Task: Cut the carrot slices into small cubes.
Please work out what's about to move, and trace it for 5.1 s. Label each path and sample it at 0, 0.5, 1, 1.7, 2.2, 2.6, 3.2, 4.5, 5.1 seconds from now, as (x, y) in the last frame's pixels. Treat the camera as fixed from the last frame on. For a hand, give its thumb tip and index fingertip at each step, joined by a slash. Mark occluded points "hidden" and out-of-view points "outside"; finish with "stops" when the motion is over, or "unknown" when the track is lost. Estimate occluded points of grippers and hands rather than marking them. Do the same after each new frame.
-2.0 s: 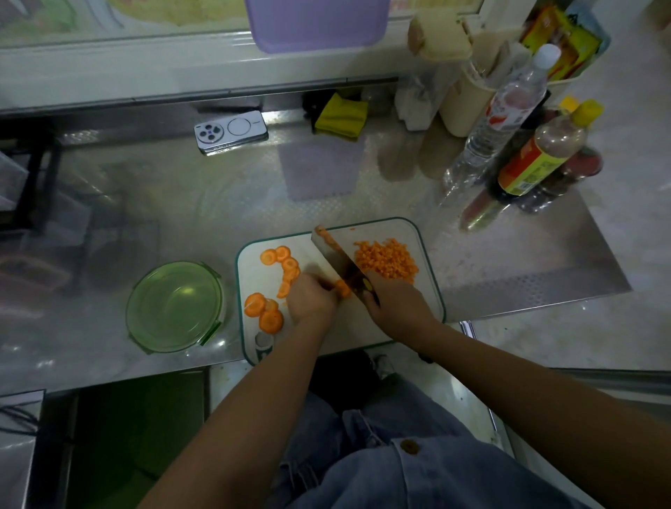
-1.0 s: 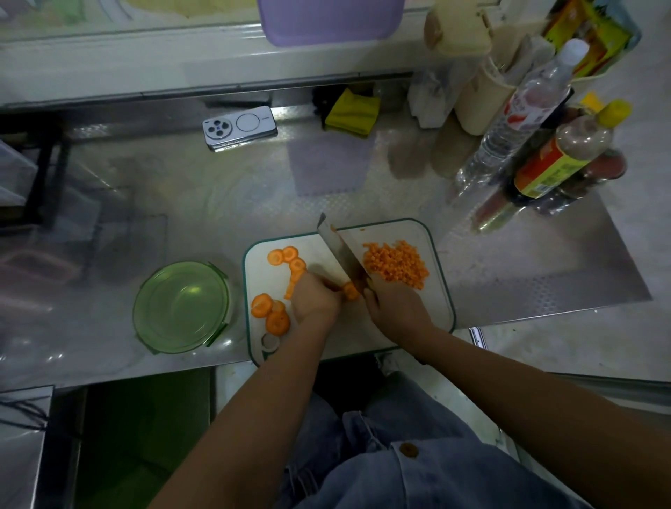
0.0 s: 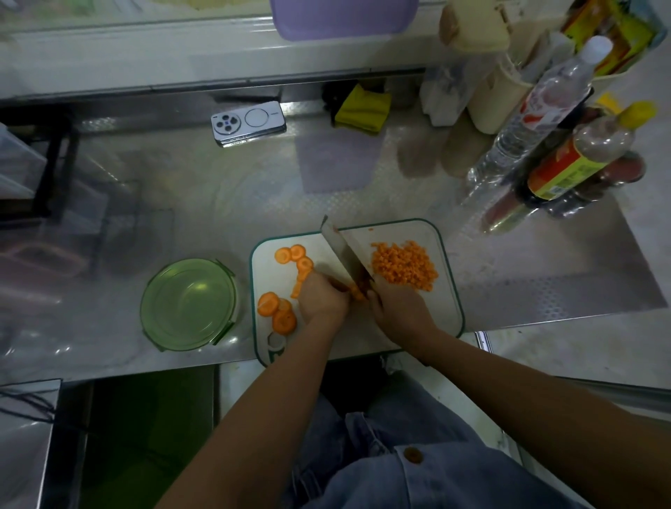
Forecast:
cleaver with black handle: (352, 264) (350, 271) (347, 270) (342, 267) (346, 272) (344, 272) (381, 240) (366, 258) (356, 261)
left hand: (348, 287)/(347, 290) (347, 288)/(349, 287) (350, 288)/(348, 288) (349, 286)/(346, 288) (347, 288)/(344, 289) (345, 287)/(342, 285) (350, 282)/(343, 285) (357, 295)/(343, 270) (349, 287)/(347, 274)
right hand: (369, 289)/(371, 283) (368, 293)/(367, 279) (368, 296)/(365, 279) (363, 291)/(362, 287) (363, 293)/(362, 276) (364, 295)/(361, 285) (386, 259)/(390, 271) (378, 280)/(382, 280) (372, 284)/(374, 286)

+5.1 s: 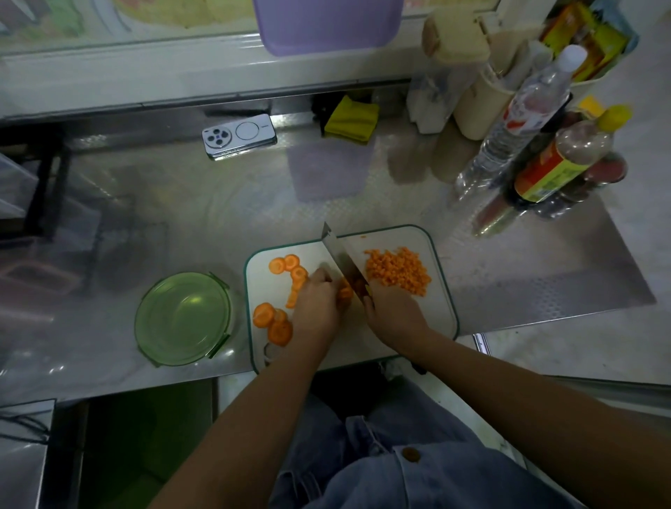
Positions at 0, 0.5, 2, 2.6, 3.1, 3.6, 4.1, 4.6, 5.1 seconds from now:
cleaver with black handle: (349, 269) (352, 267) (353, 256) (347, 265) (347, 263) (343, 267) (345, 262) (342, 269) (338, 265)
right hand: (366, 291)/(368, 293) (368, 293)/(372, 293) (364, 279)/(368, 272) (364, 288)/(364, 282) (360, 285)/(364, 282) (359, 290)/(358, 284) (358, 286)/(364, 283) (357, 290)/(359, 289) (353, 291)/(355, 288)

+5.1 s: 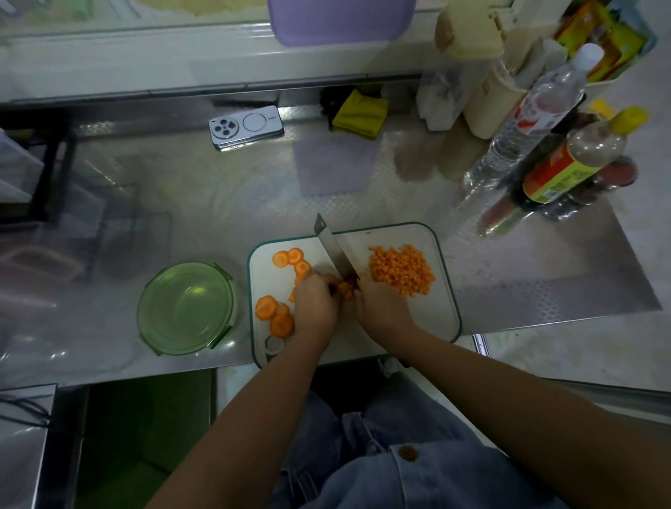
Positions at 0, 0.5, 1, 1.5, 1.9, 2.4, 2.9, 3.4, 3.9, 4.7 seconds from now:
cleaver with black handle: (342, 260) (342, 264) (336, 262) (340, 263) (334, 266) (338, 263) (334, 273) (341, 267) (335, 277) (364, 267)
stack of carrot slices: (345, 289) (342, 290) (340, 288) (340, 291) (340, 289) (340, 289) (344, 287) (338, 294) (351, 280) (378, 267)
left hand: (338, 287)/(344, 281) (338, 290)/(336, 289) (337, 290)/(340, 291) (329, 290)/(333, 288) (326, 289)/(337, 285) (327, 288)/(327, 293) (326, 288)/(328, 294) (332, 295)/(324, 297) (326, 291)/(325, 298) (339, 291)/(335, 281)
right hand: (356, 286)/(358, 284) (357, 287)/(358, 280) (354, 286)/(354, 280) (354, 283)/(358, 282) (351, 287)/(353, 288) (352, 285)/(356, 281) (351, 293)/(352, 291) (354, 289)/(356, 282) (349, 298)/(350, 295) (372, 289)/(377, 295)

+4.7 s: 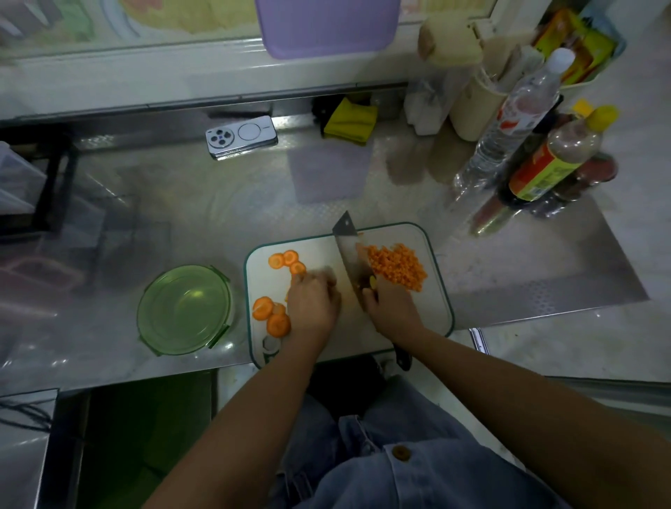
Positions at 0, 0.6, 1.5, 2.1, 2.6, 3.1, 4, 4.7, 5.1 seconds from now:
cleaver with black handle: (358, 265) (362, 274) (346, 276) (345, 278) (350, 276) (345, 274) (410, 243) (380, 257) (340, 283)
left hand: (333, 290)/(330, 281) (317, 294)/(313, 291) (329, 260)/(340, 273) (330, 255)/(341, 278) (341, 255)/(348, 281) (333, 258)/(342, 281) (390, 261)/(386, 242) (345, 278)/(338, 288) (275, 308)/(264, 306)
right hand: (365, 287)/(371, 293) (368, 295)/(377, 305) (381, 273)/(368, 253) (365, 282)/(358, 258) (365, 276)/(361, 252) (363, 269)/(366, 256) (410, 259)/(405, 265) (384, 268)/(380, 268) (347, 298)/(346, 282)

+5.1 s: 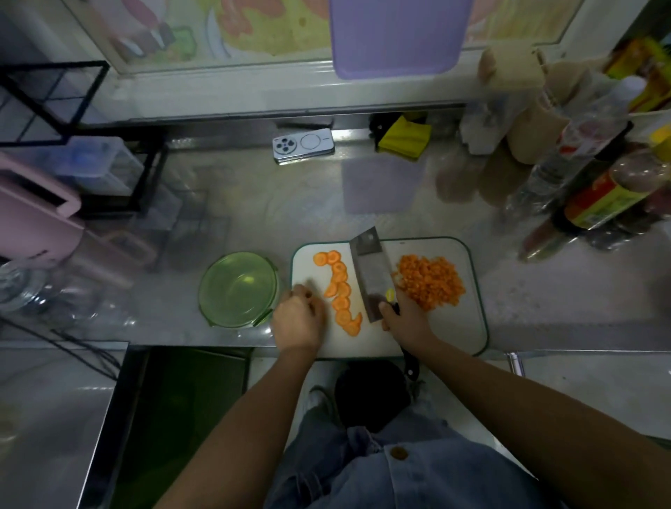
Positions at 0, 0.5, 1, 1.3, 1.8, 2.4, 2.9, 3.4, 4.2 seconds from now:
cleaver with black handle: (377, 287) (378, 286) (378, 290) (382, 290) (405, 283) (397, 279) (391, 280) (385, 274) (382, 276)
stack of carrot slices: (313, 306) (319, 314) (324, 306) (334, 299) (378, 299) stops
left hand: (314, 300)/(305, 297) (327, 323)/(309, 297) (333, 309)/(318, 299) (345, 306)/(330, 288) (383, 305)/(374, 286) (379, 298)/(370, 298) (378, 298)/(373, 304) (370, 301)/(369, 303) (369, 298)/(369, 299)
right hand: (382, 301)/(383, 287) (381, 300)/(384, 284) (383, 302)/(378, 292) (390, 305)/(387, 305) (411, 301)/(410, 300) (406, 304)/(408, 296) (404, 302)/(405, 290) (401, 299)/(402, 292) (395, 302)/(395, 293)

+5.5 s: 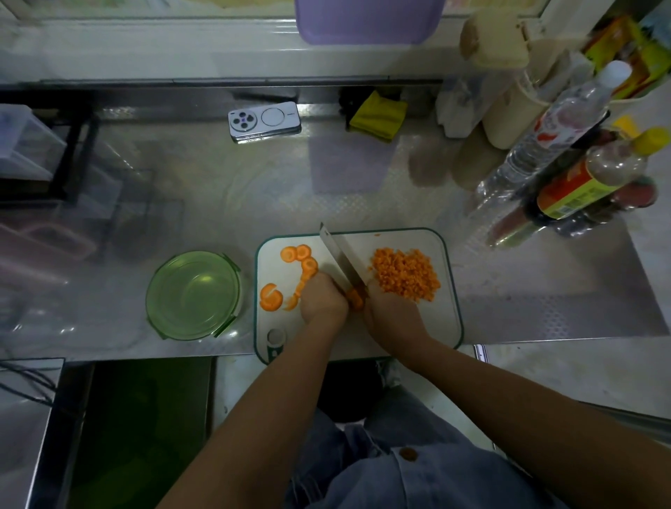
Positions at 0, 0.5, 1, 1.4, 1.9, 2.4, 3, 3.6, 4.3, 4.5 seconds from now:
cleaver with black handle: (348, 270) (350, 274) (345, 272) (350, 274) (344, 277) (349, 279) (346, 279) (343, 281) (390, 253) (401, 256)
left hand: (349, 300)/(344, 301) (350, 300)/(345, 301) (344, 297)/(344, 298) (352, 300)/(348, 302) (346, 302)/(347, 300) (347, 300)/(348, 301) (346, 302)/(348, 301) (347, 302)/(346, 301) (346, 292)/(344, 280) (347, 311)/(373, 285)
right hand: (365, 296)/(368, 292) (368, 302)/(369, 289) (358, 295)/(363, 293) (366, 294)/(364, 282) (364, 303)/(362, 294) (366, 303)/(366, 283) (363, 306)/(363, 297) (364, 309)/(361, 291) (399, 276)/(398, 278) (409, 282)/(408, 284)

